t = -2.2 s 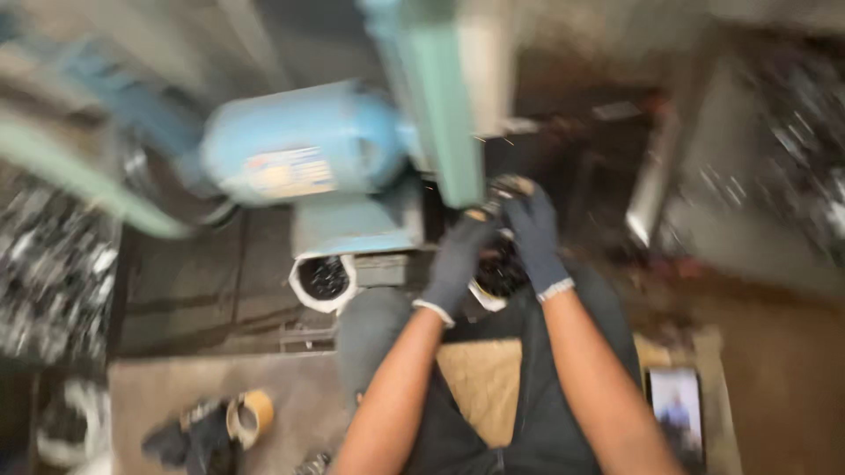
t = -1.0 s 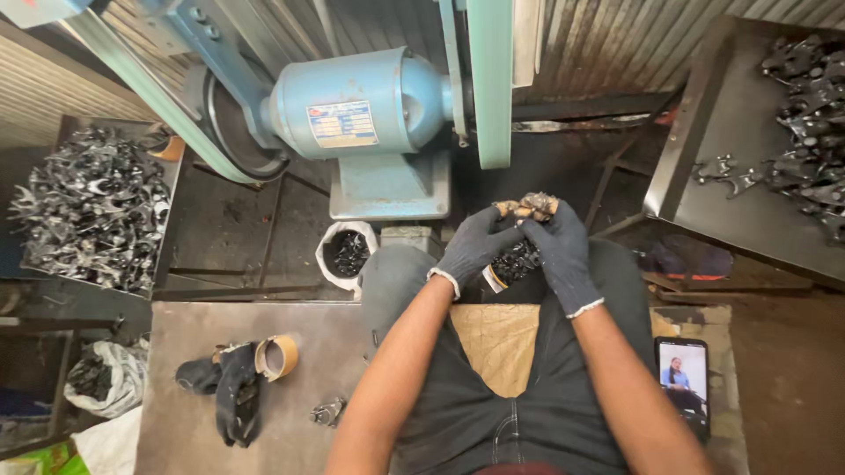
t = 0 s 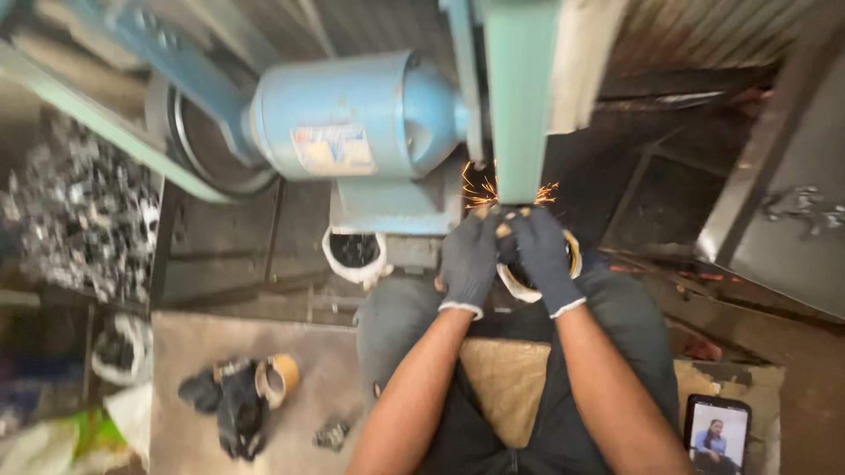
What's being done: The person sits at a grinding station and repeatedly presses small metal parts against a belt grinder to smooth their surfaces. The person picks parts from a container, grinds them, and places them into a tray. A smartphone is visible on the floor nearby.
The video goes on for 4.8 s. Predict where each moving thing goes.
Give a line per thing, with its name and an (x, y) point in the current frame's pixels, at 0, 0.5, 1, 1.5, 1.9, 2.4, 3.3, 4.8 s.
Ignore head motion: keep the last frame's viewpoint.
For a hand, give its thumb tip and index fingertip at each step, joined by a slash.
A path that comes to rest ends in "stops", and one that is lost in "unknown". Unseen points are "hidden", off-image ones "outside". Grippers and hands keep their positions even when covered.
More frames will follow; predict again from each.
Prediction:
small forked metal part: (508, 211) (569, 226) (530, 206) (529, 229) (515, 212) (539, 206) (509, 214) (523, 233)
left hand: (496, 215)/(490, 223) (551, 234)/(549, 238) (528, 209)/(520, 218) (523, 231)/(517, 228) (505, 213)/(507, 222) (532, 210)/(529, 218) (504, 217)/(500, 224) (517, 235)/(523, 236)
right hand: (514, 217)/(520, 221) (576, 237)/(578, 220) (543, 209)/(540, 208) (539, 239)/(538, 229) (528, 217)/(526, 213) (548, 213)/(543, 216) (524, 213)/(534, 214) (519, 260)/(509, 228)

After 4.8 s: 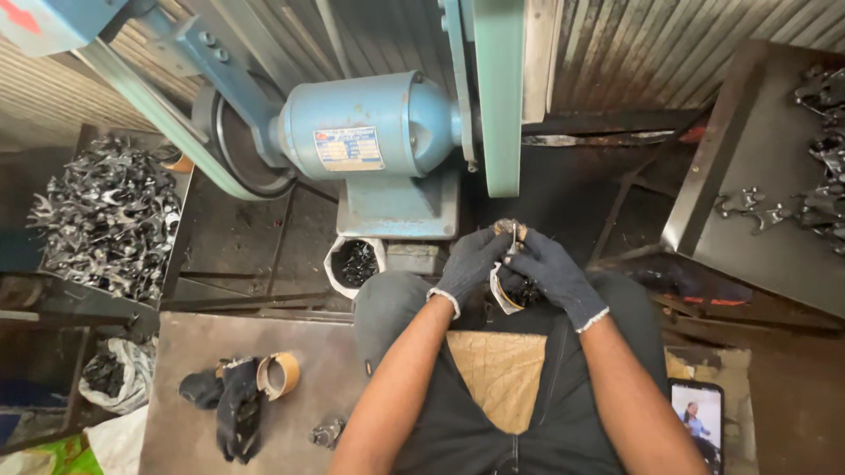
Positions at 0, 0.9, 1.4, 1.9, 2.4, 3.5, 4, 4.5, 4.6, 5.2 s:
small forked metal part: (512, 236) (514, 232) (516, 220) (511, 224) (525, 222) hidden hidden hidden hidden hidden
left hand: (506, 237)/(512, 241) (510, 233)/(502, 247) (505, 222)/(507, 227) (502, 236)/(513, 234) (512, 236)/(512, 238) (545, 266)/(541, 262) unknown
right hand: (509, 259)/(500, 233) (515, 249)/(511, 216) (513, 244)/(506, 215) (504, 232)/(499, 220) (527, 235)/(524, 213) (684, 194)/(698, 178) unknown

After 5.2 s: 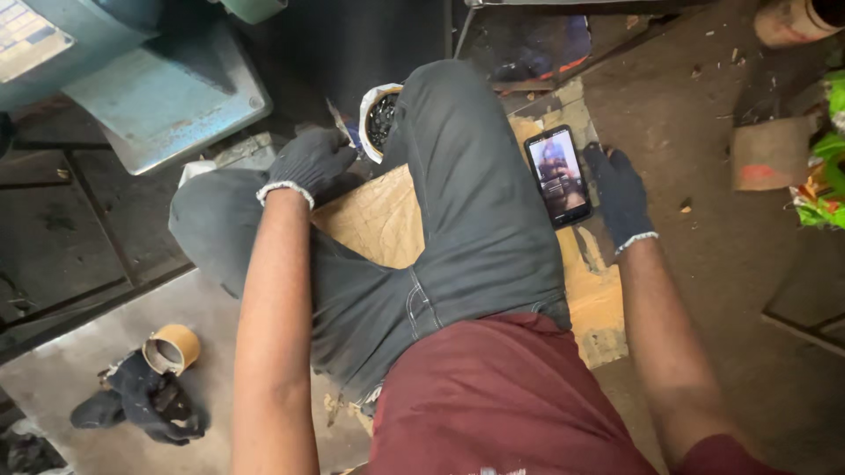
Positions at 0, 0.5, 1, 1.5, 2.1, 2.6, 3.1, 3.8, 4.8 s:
left hand: (355, 149)/(349, 151) (350, 153)/(345, 149) (354, 160)/(342, 149) (394, 143)/(386, 147) (393, 151)/(386, 154) (396, 162)/(393, 172) (393, 155)/(388, 160) (399, 156)/(390, 165) (400, 152)/(388, 150)
right hand: (584, 149)/(596, 149) (581, 164)/(588, 132) (586, 153)/(586, 136) (583, 170)/(588, 145) (631, 24)/(653, 20) outside outside outside outside

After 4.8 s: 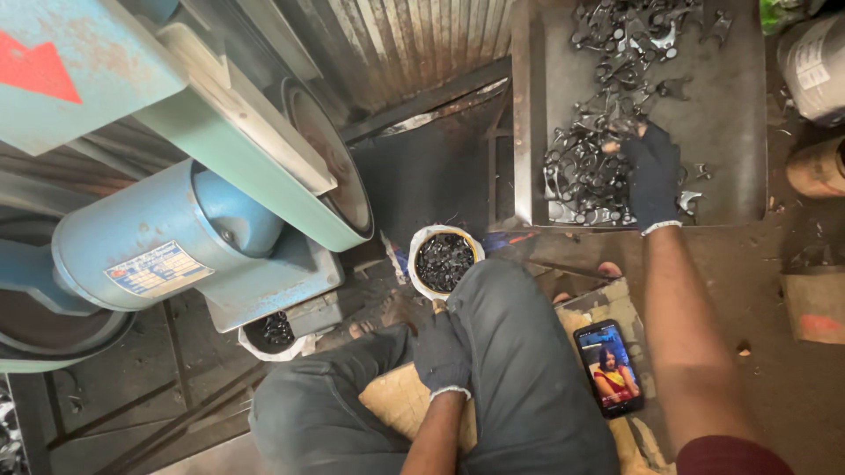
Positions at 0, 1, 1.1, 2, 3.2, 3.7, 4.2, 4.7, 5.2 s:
small forked metal part: (621, 137) (422, 283) (419, 298) (394, 274) hidden hidden hidden hidden hidden
small forked metal part: hidden hidden hidden hidden hidden hidden (417, 300) (406, 313) (384, 288)
left hand: (452, 316)/(441, 308) (396, 299)/(403, 275) (406, 301)/(409, 278) (380, 287)/(398, 277) (451, 319)/(442, 322) (450, 318)/(442, 322) (397, 288)/(405, 271) (391, 319)/(386, 300) (377, 300)/(394, 300)
right hand: (624, 139)/(621, 123) (430, 309)/(415, 279) (421, 325)/(406, 292) (397, 307)/(378, 277) (560, 111)/(569, 101) (571, 117)/(577, 105) (412, 322)/(405, 309) (408, 334)/(408, 312) (397, 321)/(377, 288)

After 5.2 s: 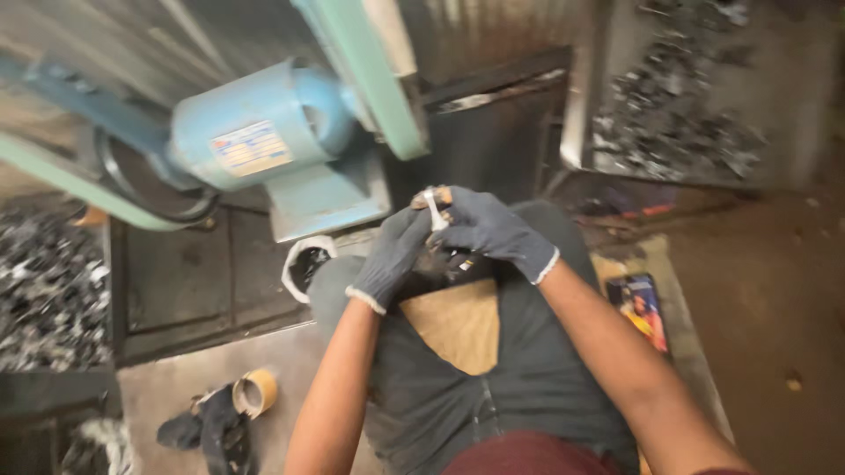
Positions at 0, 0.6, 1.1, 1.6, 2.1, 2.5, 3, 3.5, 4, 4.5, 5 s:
small forked metal part: (433, 210) (428, 182) hidden hidden hidden hidden hidden hidden hidden hidden hidden
pile of dark metal parts: (667, 106) (667, 106) (667, 106) (667, 106) (664, 103) (646, 101) (662, 124) (647, 116) (657, 122) (645, 129) (653, 128)
left hand: (425, 221)/(440, 226) (436, 199)/(433, 196) (449, 241)/(439, 245) (485, 278)/(477, 286) (482, 281)/(472, 275) (486, 278)/(475, 279) (488, 284)/(479, 282) (486, 285)/(477, 272) (488, 280)/(478, 274) (485, 277)/(476, 269) (486, 270)/(474, 261)
right hand: (442, 238)/(427, 208) (419, 183)/(411, 178) (481, 170)/(484, 153) (786, 35)/(811, 34) outside (674, 78)/(688, 65) (755, 12)/(782, 9) outside/(707, 2) (713, 0)/(725, 8) (616, 42)/(651, 20) (632, 118)/(644, 97)

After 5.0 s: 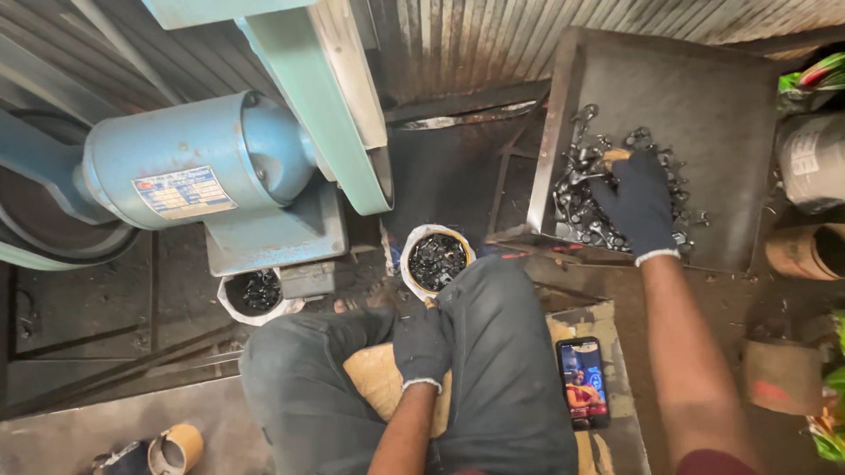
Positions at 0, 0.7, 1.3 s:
left hand: (441, 314)/(429, 301) (441, 318)/(429, 304) (442, 315)/(436, 317)
right hand: (593, 179)/(606, 161) (578, 122)/(590, 110) (633, 194)/(659, 188)

